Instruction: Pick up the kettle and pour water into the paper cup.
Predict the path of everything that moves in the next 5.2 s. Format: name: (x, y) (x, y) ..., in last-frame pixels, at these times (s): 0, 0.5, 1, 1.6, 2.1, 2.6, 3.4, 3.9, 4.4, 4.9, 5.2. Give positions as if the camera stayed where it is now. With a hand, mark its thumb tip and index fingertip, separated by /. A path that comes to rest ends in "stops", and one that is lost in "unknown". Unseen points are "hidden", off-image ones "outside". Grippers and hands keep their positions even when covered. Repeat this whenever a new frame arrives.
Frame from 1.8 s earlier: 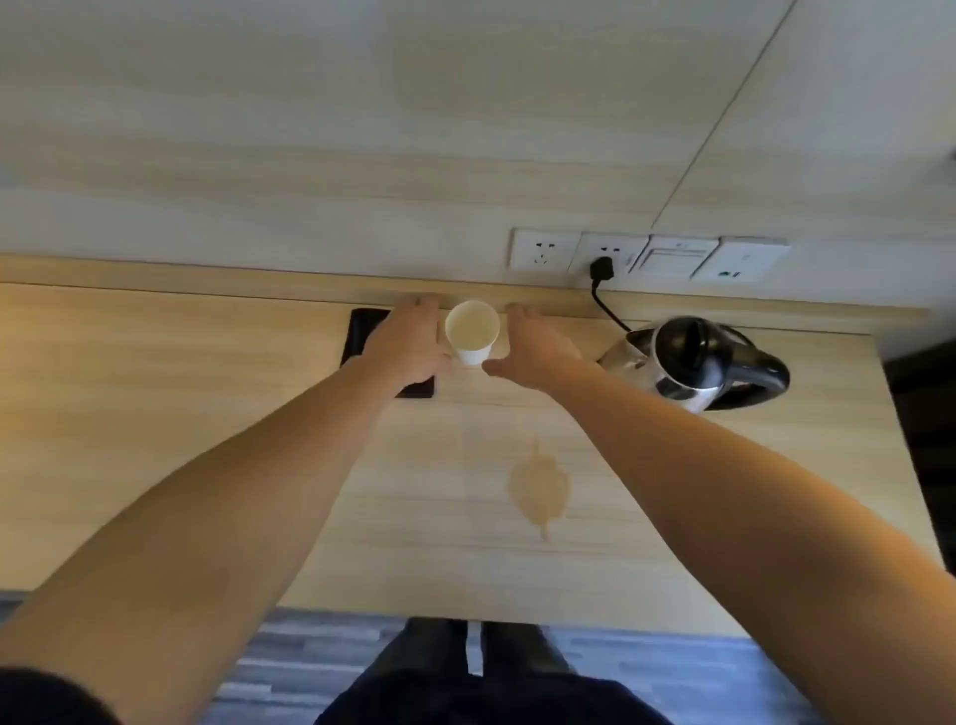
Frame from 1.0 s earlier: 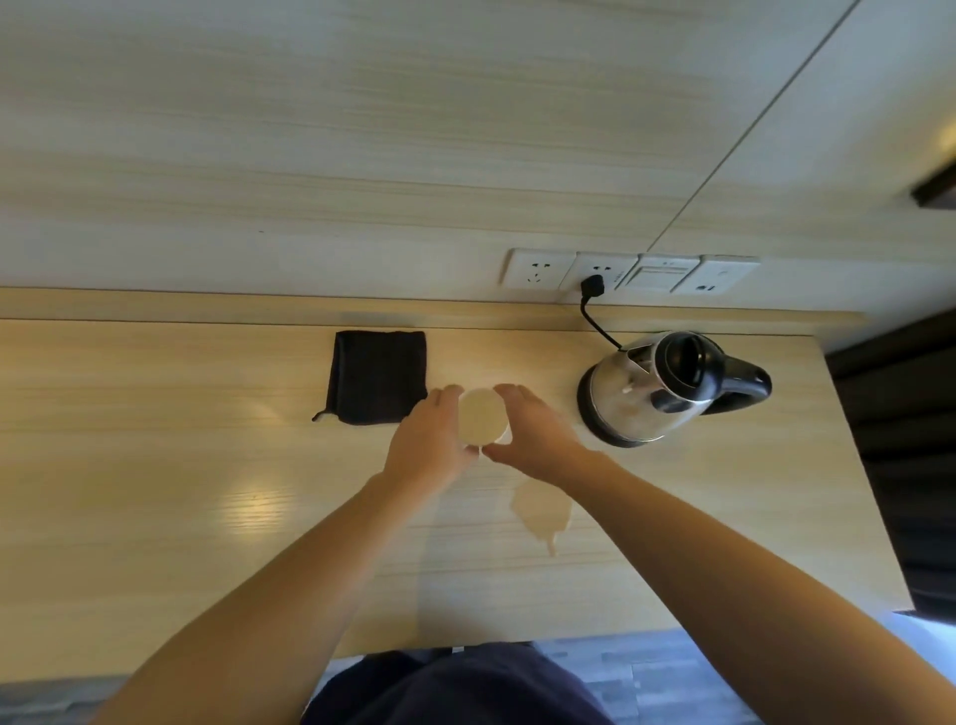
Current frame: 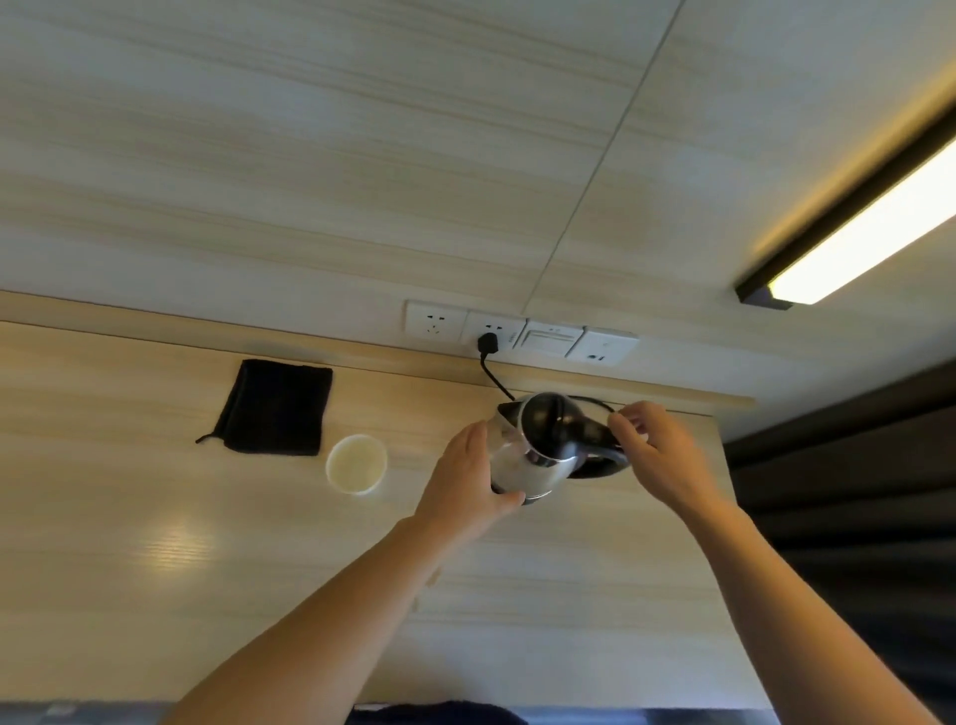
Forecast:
steel electric kettle with black handle: (538, 445) (535, 442) (494, 460) (449, 474) (458, 472) stops
left hand: (528, 493)/(497, 424) (560, 491)/(506, 427) (522, 502)/(464, 446) (473, 514)/(427, 477) (476, 516)/(435, 487) (469, 514)/(435, 487) (470, 501)/(436, 499) (466, 500)/(431, 501) (464, 495)/(442, 490) stops
right hand: (612, 417)/(611, 421) (586, 418)/(590, 458) (513, 442)/(529, 447) (433, 462)/(473, 450) (410, 454)/(465, 441) (403, 451)/(455, 443) (392, 446)/(449, 437) (387, 447)/(441, 436) (381, 449)/(433, 434) stops

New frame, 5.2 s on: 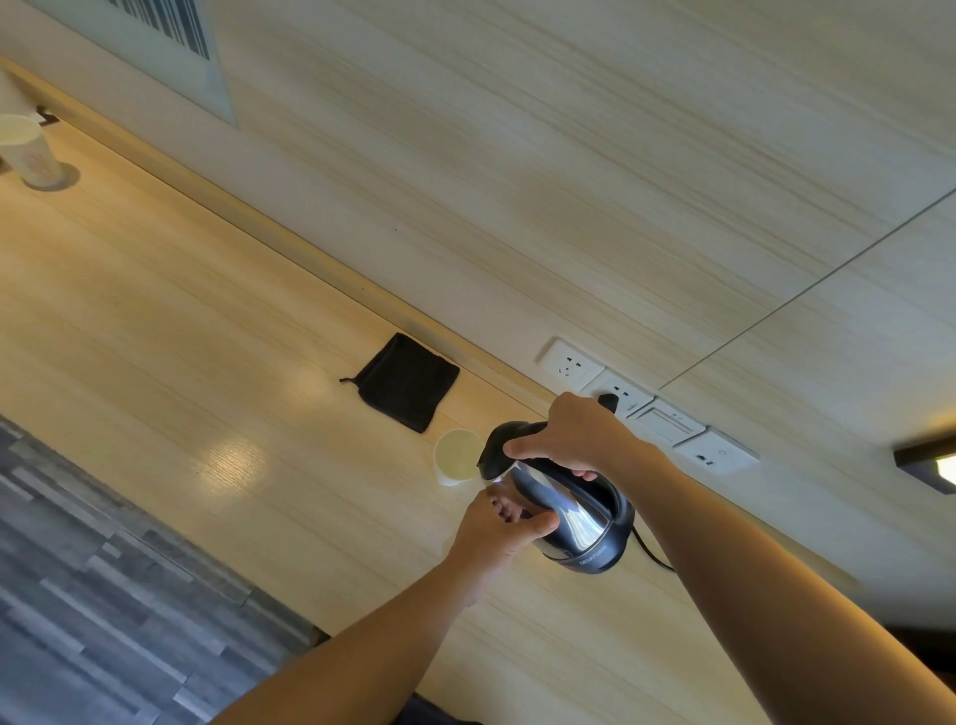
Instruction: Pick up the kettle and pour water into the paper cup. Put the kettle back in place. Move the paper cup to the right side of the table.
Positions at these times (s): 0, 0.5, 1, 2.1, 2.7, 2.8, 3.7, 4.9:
white paper cup: (457, 457) (457, 457) (457, 457) (457, 457) (457, 457) (457, 457) (458, 460) (499, 401)
steel electric kettle with black handle: (554, 496) (550, 497) (582, 500) (631, 515) (611, 514) (615, 520) (625, 521) (625, 521)
left hand: (557, 527)/(530, 514) (559, 536)/(523, 507) (598, 548)/(572, 481) (652, 569)/(604, 488) (640, 572)/(587, 492) (628, 568)/(575, 484) (442, 479)/(452, 431) (491, 414)/(500, 376)
right hand: (509, 448)/(554, 453) (521, 451)/(564, 469) (615, 502)/(630, 517) (700, 549)/(700, 551) (673, 546)/(680, 549) (692, 551)/(687, 544) (451, 483)/(481, 447) (493, 421)/(517, 393)

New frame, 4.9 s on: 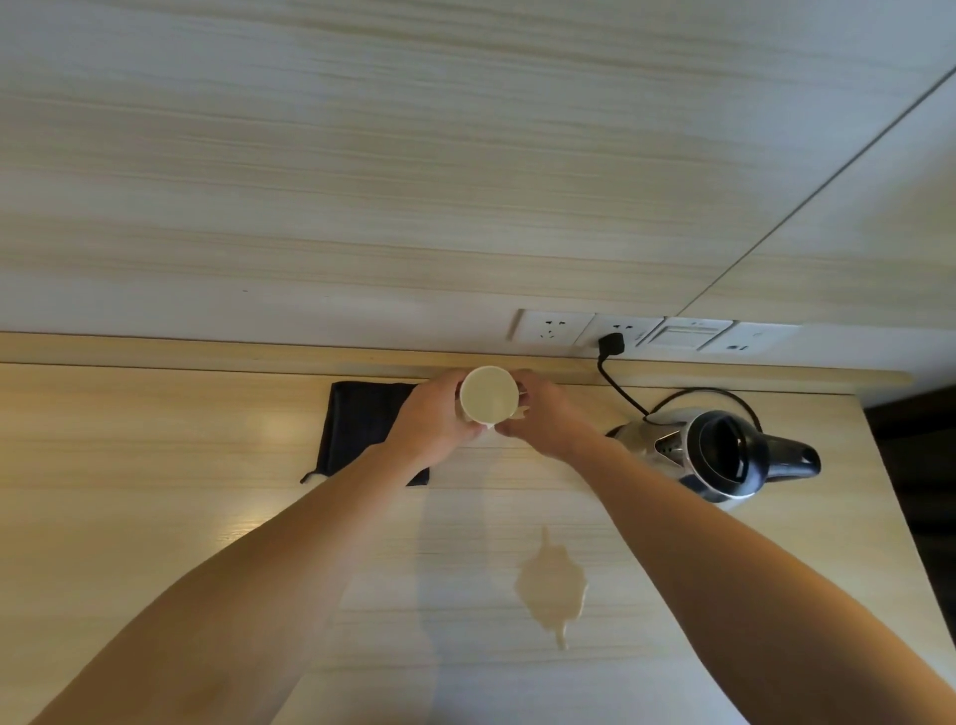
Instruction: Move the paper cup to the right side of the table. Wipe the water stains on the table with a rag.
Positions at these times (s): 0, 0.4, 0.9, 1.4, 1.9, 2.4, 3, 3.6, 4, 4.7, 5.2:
black cloth rag: (370, 428) (370, 428) (375, 430) (384, 469) (402, 634) outside (497, 506) (481, 489) (492, 575) (507, 703) (585, 718)
left hand: (492, 430)/(478, 378) (394, 464)/(363, 416) (313, 553)/(295, 504) (309, 551)/(292, 500) (309, 560)/(293, 506) (328, 575)/(317, 520) (411, 562)/(400, 509) (414, 561)/(401, 508) (413, 564)/(400, 508) (410, 562)/(401, 509) (477, 578)/(469, 523)
right hand: (497, 431)/(504, 382) (515, 427)/(494, 382) (329, 451)/(339, 397) (337, 500)/(346, 438) (350, 682)/(363, 596) outside/(372, 718) (484, 484)/(476, 473) (442, 517)/(448, 466) (454, 614)/(458, 551) outside/(475, 691) (603, 703)/(567, 671)

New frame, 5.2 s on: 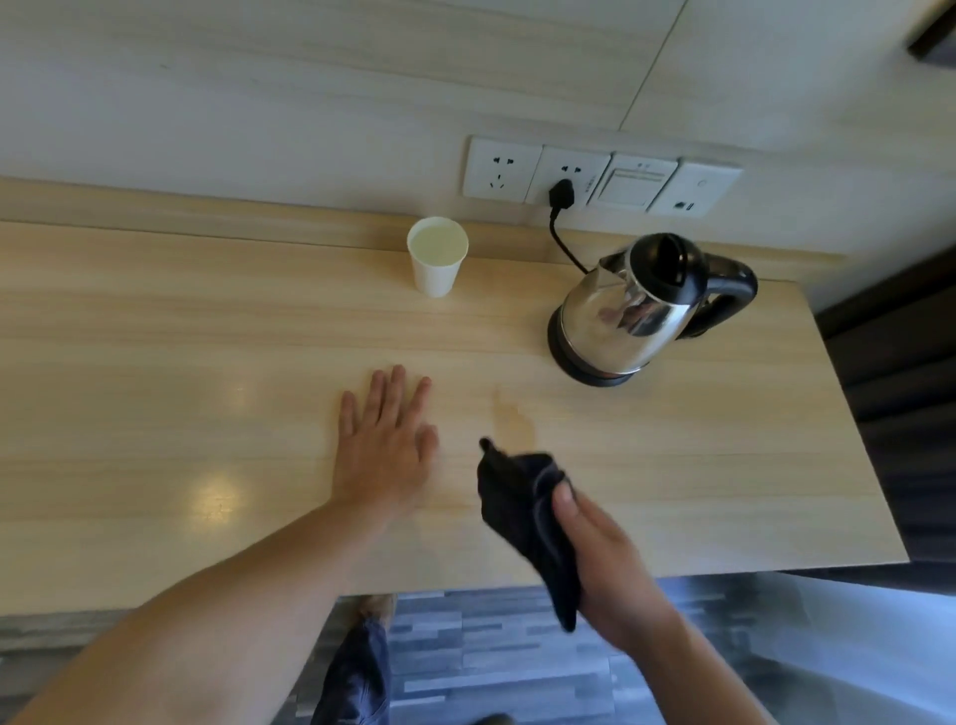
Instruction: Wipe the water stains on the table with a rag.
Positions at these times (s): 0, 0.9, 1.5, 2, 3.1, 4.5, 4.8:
black cloth rag: (530, 523) (502, 364) (533, 489) (549, 601) (610, 433) (690, 399) (683, 396)
left hand: (427, 422)/(420, 375) (432, 418)/(422, 373) (432, 422)/(422, 374) (505, 436)/(494, 384) (513, 444)/(498, 392) (577, 452)/(559, 403) (576, 452)/(559, 403)
right hand: (544, 487)/(511, 475) (456, 373)/(464, 326) (484, 503)/(488, 445) (521, 612)/(504, 571) (570, 438)/(581, 392) (691, 396)/(686, 368) (647, 404)/(656, 363)

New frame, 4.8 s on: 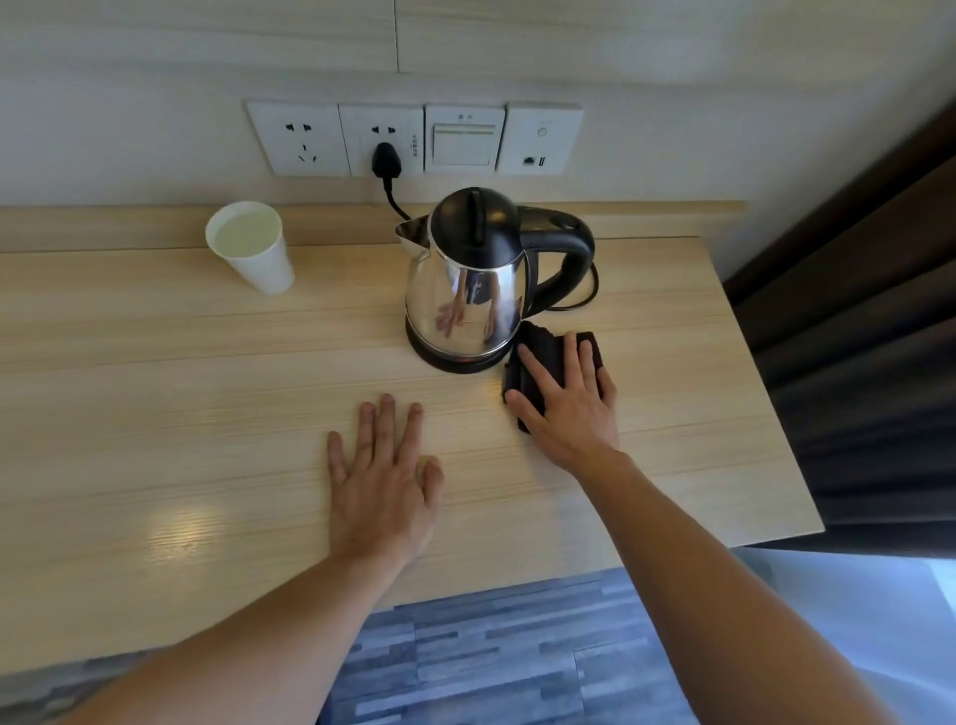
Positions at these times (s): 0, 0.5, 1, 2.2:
black cloth rag: (554, 375) (555, 462) (527, 608) (89, 328)
left hand: (430, 452)/(412, 398) (429, 455)/(410, 401) (431, 472)/(415, 434) (7, 278)/(33, 307)
right hand: (512, 389)/(526, 342) (511, 482)/(520, 426) (531, 589)/(506, 562) (148, 272)/(157, 301)

